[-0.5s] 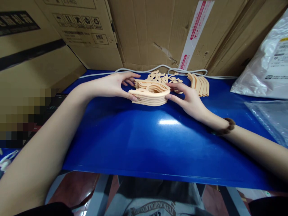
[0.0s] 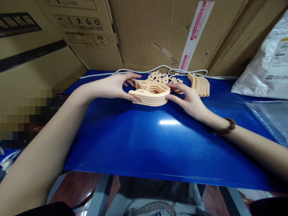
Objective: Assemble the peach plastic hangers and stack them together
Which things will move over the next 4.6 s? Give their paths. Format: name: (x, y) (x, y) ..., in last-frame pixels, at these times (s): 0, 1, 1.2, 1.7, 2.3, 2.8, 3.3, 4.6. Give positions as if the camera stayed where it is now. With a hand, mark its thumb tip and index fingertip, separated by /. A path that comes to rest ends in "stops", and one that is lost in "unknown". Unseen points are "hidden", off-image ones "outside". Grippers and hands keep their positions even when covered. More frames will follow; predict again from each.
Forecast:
left hand: (142, 101)/(141, 78) (140, 106)/(140, 74) (141, 106)/(140, 74) (142, 105)/(141, 75) (141, 105)/(140, 74) (145, 99)/(141, 69) (144, 98)/(141, 70) (183, 133)/(191, 116)
right hand: (165, 96)/(163, 86) (163, 102)/(164, 87) (162, 103)/(164, 87) (162, 103)/(163, 89) (161, 102)/(164, 88) (161, 98)/(162, 86) (162, 97)/(162, 86) (192, 65)/(188, 74)

